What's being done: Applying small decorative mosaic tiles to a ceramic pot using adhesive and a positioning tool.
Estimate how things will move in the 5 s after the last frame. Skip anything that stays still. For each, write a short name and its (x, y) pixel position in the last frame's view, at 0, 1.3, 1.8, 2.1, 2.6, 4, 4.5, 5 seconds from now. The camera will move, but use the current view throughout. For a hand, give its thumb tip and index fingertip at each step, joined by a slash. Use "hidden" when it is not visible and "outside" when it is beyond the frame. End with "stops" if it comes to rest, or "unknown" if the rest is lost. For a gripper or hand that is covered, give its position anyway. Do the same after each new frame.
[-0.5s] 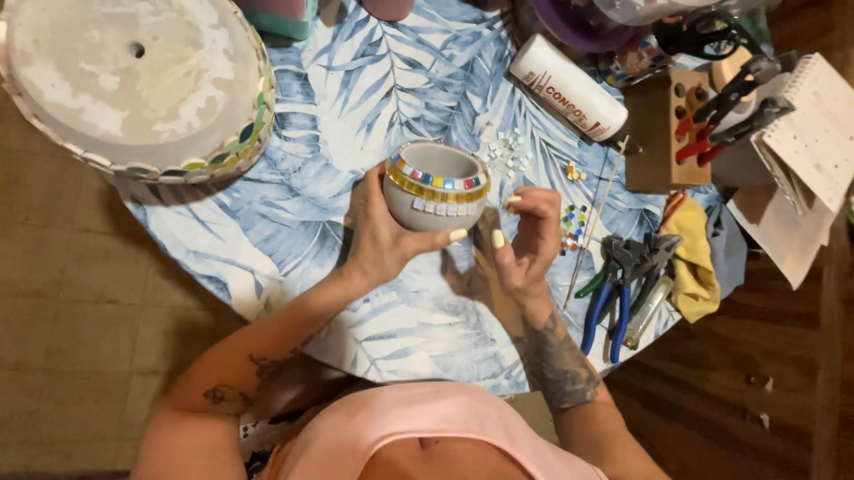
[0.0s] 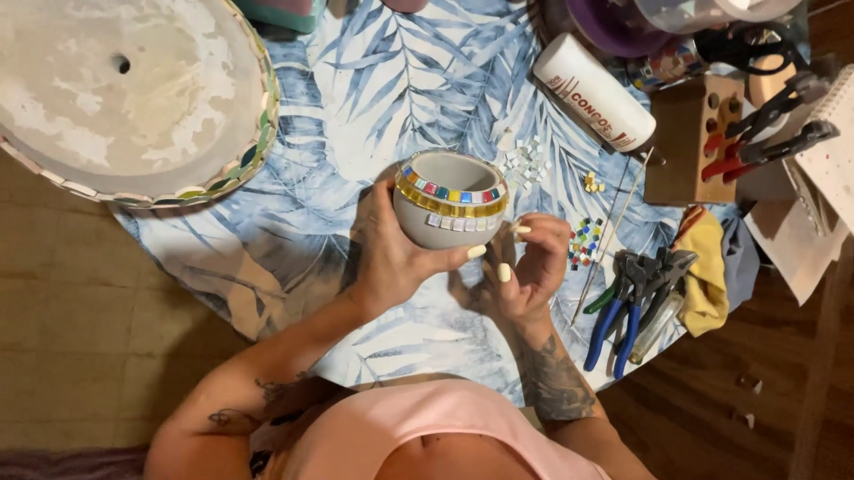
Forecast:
left hand: (468, 254)/(401, 175) (465, 254)/(420, 163) (465, 257)/(428, 161) (463, 258)/(419, 164) stops
right hand: (500, 274)/(523, 232) (470, 293)/(482, 254) (488, 251)/(498, 236) (476, 240)/(499, 236) (472, 237)/(504, 253) (481, 239)/(512, 253) stops

